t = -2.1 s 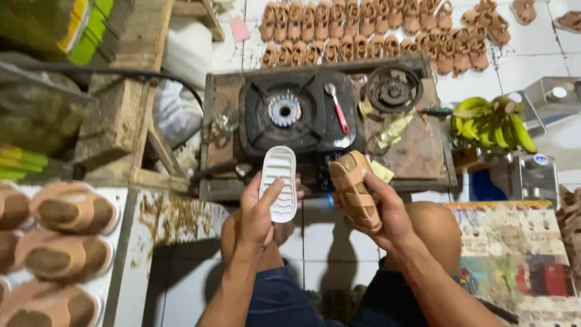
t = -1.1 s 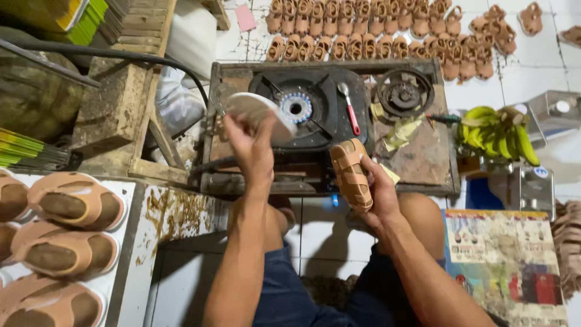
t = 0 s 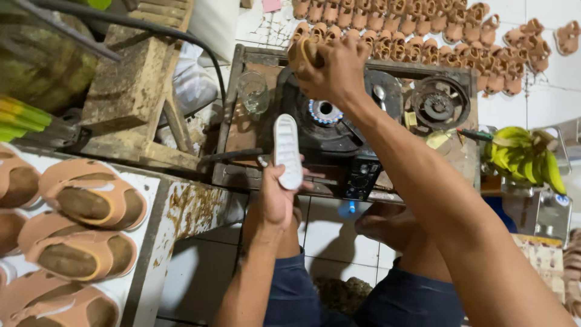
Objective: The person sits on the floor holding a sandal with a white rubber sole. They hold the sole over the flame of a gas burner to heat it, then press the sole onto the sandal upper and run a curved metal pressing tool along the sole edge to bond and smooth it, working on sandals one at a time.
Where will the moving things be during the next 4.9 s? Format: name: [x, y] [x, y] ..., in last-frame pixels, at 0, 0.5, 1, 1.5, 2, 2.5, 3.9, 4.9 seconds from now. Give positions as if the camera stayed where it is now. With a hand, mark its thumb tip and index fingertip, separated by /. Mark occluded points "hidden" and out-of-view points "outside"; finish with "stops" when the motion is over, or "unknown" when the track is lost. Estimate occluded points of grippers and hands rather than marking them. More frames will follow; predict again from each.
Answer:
white rubber sole: [288, 152] [332, 89] [322, 209] [340, 261] [351, 252] [349, 263] [347, 288] [352, 310]
tan sandal upper on a shoe last: [307, 56] [404, 185] [387, 224] [412, 277] [371, 279] [367, 296] outside outside
left hand: [280, 165]/[289, 141] [340, 101]/[328, 65] [298, 190]/[312, 175] [312, 235]/[334, 211] [334, 264]/[349, 229] [330, 277]/[346, 246] [322, 312]/[345, 278] outside/[349, 286]
right hand: [297, 68]/[307, 52] [415, 167]/[399, 166] [413, 211]/[375, 198] [433, 281]/[399, 240] [351, 300]/[395, 259] [342, 313]/[388, 282] outside/[387, 311] outside/[393, 316]

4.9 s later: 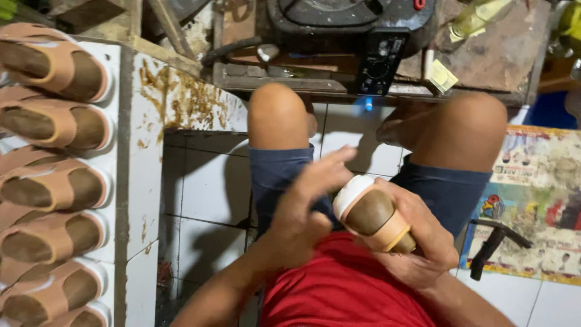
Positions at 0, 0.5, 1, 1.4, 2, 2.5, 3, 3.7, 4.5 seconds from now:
white rubber sole: [350, 193] [387, 208] [377, 217] [361, 220] [367, 231] [365, 205] [363, 157] [384, 131] [366, 191]
tan sandal upper on a shoe last: [379, 221] [401, 234] [379, 262] [364, 260] [366, 268] [340, 223] [368, 119] [392, 116] [343, 195]
left hand: [320, 204]/[344, 163] [355, 256]/[376, 204] [353, 225]/[377, 220] [338, 227]/[353, 223] [342, 241]/[361, 233] [336, 214]/[339, 183] [372, 167]/[359, 112] [406, 139]/[402, 103] [333, 172]/[347, 146]
right hand: [356, 230]/[393, 194] [418, 236]/[454, 186] [388, 261]/[399, 223] [369, 261]/[386, 226] [370, 269]/[394, 225] [361, 273]/[337, 228] [356, 209]/[383, 170] [405, 154]/[420, 127] [346, 249]/[362, 191]

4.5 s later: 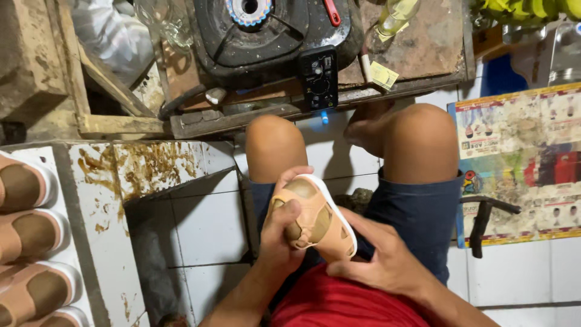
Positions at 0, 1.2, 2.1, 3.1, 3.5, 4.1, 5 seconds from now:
white rubber sole: [334, 209] [357, 204] [362, 213] [363, 213] [360, 208] [355, 194] [366, 214]
tan sandal upper on a shoe last: [313, 218] [351, 235] [342, 221] [343, 219] [340, 214] [340, 209] [360, 230]
dark hammer-shaped metal pressing tool: [484, 210] [484, 210] [450, 200] [436, 219] [439, 235] [452, 254] [439, 188]
left hand: [293, 203]/[306, 169] [370, 239]/[348, 193] [332, 212]/[343, 177] [326, 204]/[344, 176] [324, 200]/[338, 170] [299, 193]/[313, 168] [379, 250]/[364, 223]
right hand: [332, 269]/[332, 208] [388, 238]/[381, 209] [436, 194]/[409, 188] [399, 235]/[378, 222] [404, 244]/[384, 230] [418, 244]/[395, 221] [404, 222]/[383, 212]

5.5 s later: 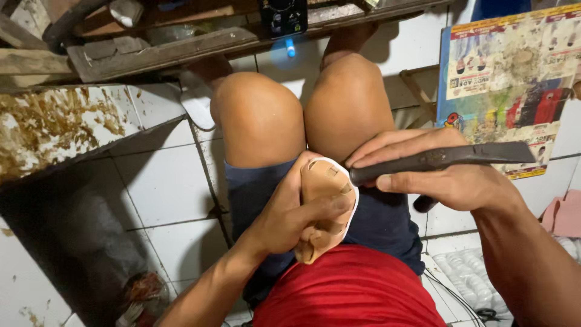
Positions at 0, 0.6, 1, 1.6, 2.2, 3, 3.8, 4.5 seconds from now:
white rubber sole: [350, 186] [352, 185] [353, 182] [348, 170] [344, 163] [347, 163] [347, 174] [337, 158]
tan sandal upper on a shoe last: [325, 205] [325, 198] [324, 192] [321, 185] [319, 188] [326, 194] [322, 198] [319, 191]
dark hammer-shaped metal pressing tool: [439, 159] [438, 195] [437, 205] [434, 224] [429, 204] [441, 193] [433, 210] [433, 198]
left hand: [343, 200]/[336, 181] [331, 174]/[329, 161] [326, 168]/[330, 157] [320, 163]/[326, 151] [324, 170]/[324, 152] [335, 168]/[330, 154] [330, 181]/[323, 158] [334, 179]/[320, 160]
right hand: [387, 188]/[366, 171] [382, 201]/[370, 180] [387, 213]/[369, 194] [377, 215]/[366, 193] [376, 205]/[362, 185] [371, 186]/[363, 163] [379, 210]/[366, 187] [373, 189]/[363, 166]

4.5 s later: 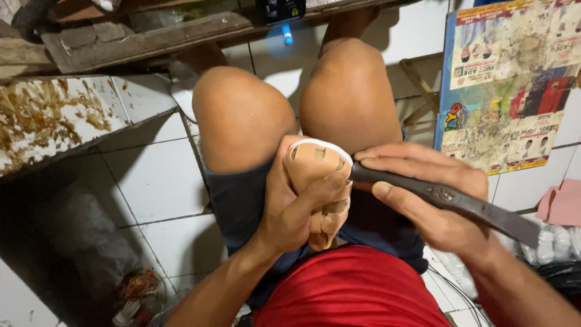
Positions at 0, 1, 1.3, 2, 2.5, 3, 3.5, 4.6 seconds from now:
white rubber sole: [340, 153] [346, 162] [350, 168] [357, 184] [366, 179] [317, 108] [313, 122] [332, 158]
tan sandal upper on a shoe last: [320, 189] [334, 192] [341, 191] [358, 202] [371, 228] [289, 130] [285, 143] [310, 182]
dark hammer-shaped metal pressing tool: [443, 195] [471, 161] [475, 153] [474, 144] [512, 242] hidden [471, 205] [488, 253]
left hand: [337, 176]/[322, 155] [358, 206]/[343, 183] [368, 209]/[355, 177] [371, 223]/[369, 203] [348, 228]/[312, 152] [296, 121]/[242, 81] [315, 156]/[258, 113] [293, 171]/[293, 120]
right hand: [378, 186]/[367, 162] [403, 189]/[379, 171] [409, 182]/[381, 165] [391, 198]/[372, 187] [439, 155]/[404, 142] [405, 191]/[376, 156] [387, 194]/[365, 175] [400, 198]/[378, 179]

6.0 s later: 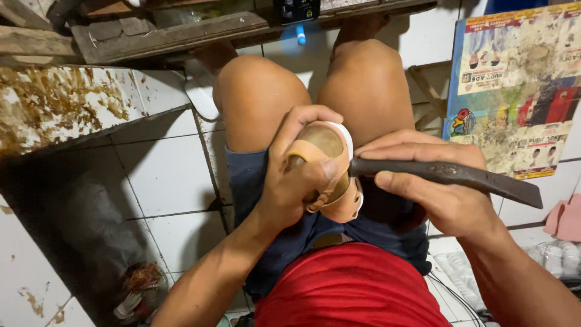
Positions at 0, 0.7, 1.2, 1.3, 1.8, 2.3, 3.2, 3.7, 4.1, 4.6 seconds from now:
white rubber sole: [348, 147] [359, 158] [364, 150] [366, 151] [381, 168] [387, 202] [408, 159] [425, 160] [427, 169] [352, 184]
tan sandal upper on a shoe last: [325, 173] [338, 178] [370, 182] [372, 183] [381, 203] [383, 233] [396, 108] [427, 133] [431, 140] [322, 197]
dark hammer-shaped metal pressing tool: [443, 173] [487, 137] [479, 132] [493, 146] stops
left hand: [331, 164]/[333, 119] [349, 214]/[343, 122] [395, 238]/[368, 124] [402, 233]/[374, 123] [406, 247]/[400, 145] [414, 274]/[405, 204] [415, 176]/[424, 115] [423, 184]/[444, 121] [421, 201]/[432, 122] [316, 223]/[283, 132]
right hand: [385, 180]/[371, 162] [422, 129]/[399, 119] [460, 118]/[474, 108] [447, 121]/[474, 93] [375, 220]/[410, 177] [391, 273]/[383, 173] [413, 202]/[457, 175] [426, 154]/[433, 111] [419, 183]/[419, 121] [401, 209]/[354, 153]

